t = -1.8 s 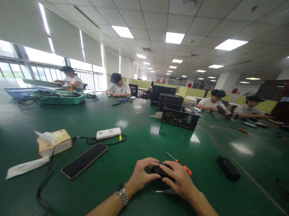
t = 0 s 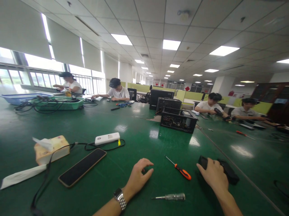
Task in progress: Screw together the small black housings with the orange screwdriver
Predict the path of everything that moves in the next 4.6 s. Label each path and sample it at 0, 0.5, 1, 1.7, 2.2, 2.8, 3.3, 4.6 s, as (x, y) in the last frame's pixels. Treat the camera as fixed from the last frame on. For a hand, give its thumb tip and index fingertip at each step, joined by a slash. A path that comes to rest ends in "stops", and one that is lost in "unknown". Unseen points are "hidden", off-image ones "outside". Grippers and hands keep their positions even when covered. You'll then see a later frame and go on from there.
small black housing: (229, 173) (224, 167) (162, 173) (153, 163) stops
left hand: (152, 170)/(154, 167) (152, 169)/(154, 168) (156, 180)/(158, 163) (147, 168)/(149, 157) (149, 170)/(152, 160) (149, 169)/(151, 159) (149, 169)/(151, 159) (149, 170)/(152, 161)
right hand: (199, 162)/(206, 162) (220, 165)/(229, 163) (168, 179)/(166, 171) (186, 164)/(183, 167) (185, 168)/(182, 164) (181, 170)/(180, 173) (181, 169)/(180, 174) (180, 173)/(180, 174)

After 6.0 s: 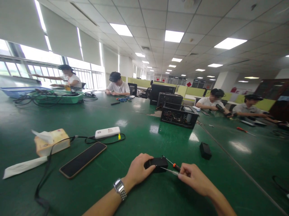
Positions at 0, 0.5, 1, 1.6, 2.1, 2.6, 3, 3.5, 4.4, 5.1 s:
small black housing: (205, 151) (205, 151) (205, 151) (205, 151) (205, 151) (205, 151) (205, 151) (204, 150) (158, 162) (155, 161)
small black housing: (157, 165) (157, 163) (157, 162) (158, 161) (157, 164) (175, 158) (222, 163) (224, 167) stops
orange-handled screwdriver: (177, 167) (177, 167) (177, 167) (177, 167) (177, 167) (177, 167) (177, 167) (177, 167) (180, 167) (182, 164)
clear tester screwdriver: (175, 173) (165, 172) (165, 172) (163, 171) (171, 186) stops
right hand: (180, 176)/(184, 180) (166, 175)/(170, 180) (166, 176)/(170, 180) (163, 177)/(166, 181) (175, 191)/(177, 189) (184, 160)/(180, 152) (228, 160)/(231, 163) (201, 151)/(207, 148) (179, 170)/(176, 162) (180, 163)/(176, 163)

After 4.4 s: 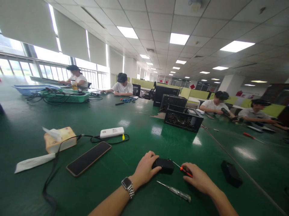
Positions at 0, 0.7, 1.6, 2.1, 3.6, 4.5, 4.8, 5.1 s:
small black housing: (163, 166) (160, 164) (158, 162) (160, 163) (156, 165) (157, 164) stops
clear tester screwdriver: (176, 192) (176, 192) (176, 192) (176, 192) (171, 187) (175, 177) (175, 175) (171, 173)
left hand: (160, 169)/(160, 157) (157, 170)/(159, 160) (157, 169)/(158, 160) (157, 170)/(159, 160) (154, 167)/(153, 160) (155, 167)/(153, 161) (158, 168)/(155, 162) (158, 169)/(156, 163)
right hand: (183, 174)/(180, 166) (185, 168)/(180, 167) (190, 169)/(188, 171) (185, 172)/(184, 174) (177, 192)/(178, 193) (178, 179)/(179, 184) (176, 176)/(176, 179) (171, 173)/(171, 178)

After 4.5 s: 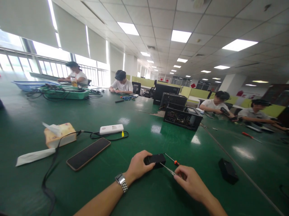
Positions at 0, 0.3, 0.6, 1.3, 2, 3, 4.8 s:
small black housing: (155, 160) (157, 160) (157, 159) (158, 160) (156, 157) (195, 152) (214, 152)
small black housing: (228, 172) (228, 172) (228, 172) (228, 172) (228, 172) (228, 172) (228, 157)
clear tester screwdriver: (173, 173) (173, 171) (169, 169) (161, 168) (162, 166) (172, 186) (172, 186)
left hand: (153, 164)/(152, 157) (156, 165)/(154, 159) (156, 165)/(154, 159) (155, 166)/(157, 157) (154, 163)/(153, 156) (161, 174)/(162, 158) (156, 166)/(158, 160)
right hand: (175, 175)/(177, 180) (174, 172)/(174, 175) (169, 169)/(169, 174) (163, 171)/(164, 176) (163, 170)/(166, 177) (195, 155)/(197, 150) (228, 161)/(233, 159)

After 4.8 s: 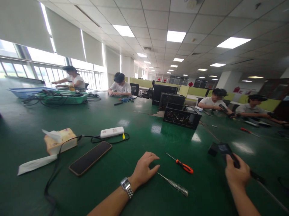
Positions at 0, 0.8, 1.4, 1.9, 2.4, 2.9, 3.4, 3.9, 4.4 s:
small black housing: (228, 153) (165, 165) (164, 159) (162, 157) (160, 155) (161, 160) (163, 158) (166, 161) (163, 160)
flat black housing lid: (256, 176) (256, 176) (256, 176) (256, 176) (247, 171) (248, 173) (216, 158) (175, 158) (163, 157)
orange-handled screwdriver: (182, 164) (182, 164) (182, 164) (185, 157) (185, 148) stops
left hand: (158, 166)/(160, 160) (159, 172)/(161, 157) (159, 167)/(158, 152) (158, 164)/(156, 152) (151, 161)/(156, 151) (155, 168)/(161, 157) (156, 164)/(159, 149) (161, 167)/(161, 150) (160, 163)/(162, 154)
right hand: (229, 157)/(233, 155) (168, 168)/(167, 155) (169, 168)/(168, 156) (187, 156)/(184, 155) (248, 172)/(253, 175) (246, 176)/(253, 175) (217, 161)/(215, 159) (178, 162)/(173, 154) (168, 164)/(164, 155)

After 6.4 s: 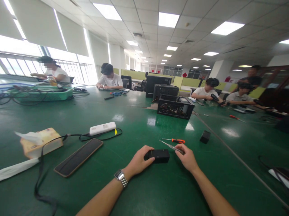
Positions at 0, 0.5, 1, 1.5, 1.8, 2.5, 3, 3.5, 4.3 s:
small black housing: (158, 157) (158, 156) (151, 151) (151, 151) (152, 151) (155, 155) stops
flat black housing lid: (158, 154) (158, 153) (152, 148) (152, 149) (152, 149) (155, 151) stops
orange-handled screwdriver: (175, 140) (175, 140) (182, 142) (176, 144) (176, 144) (180, 144) (183, 142) (183, 142) (169, 133)
clear tester screwdriver: (175, 149) (166, 147) stops
left hand: (154, 158)/(155, 151) (154, 159)/(155, 151) (149, 154)/(149, 146) (149, 155)/(150, 147) (149, 155)/(150, 147) (134, 143)/(132, 138) (100, 145)/(99, 140) unknown
right hand: (176, 150)/(176, 149) (181, 144)/(178, 139) (190, 140)/(187, 141) (186, 141)/(184, 142) (186, 142)/(183, 141) (187, 141)/(187, 137) (187, 141)/(186, 138) (186, 141)/(185, 136) (172, 130)/(169, 126)

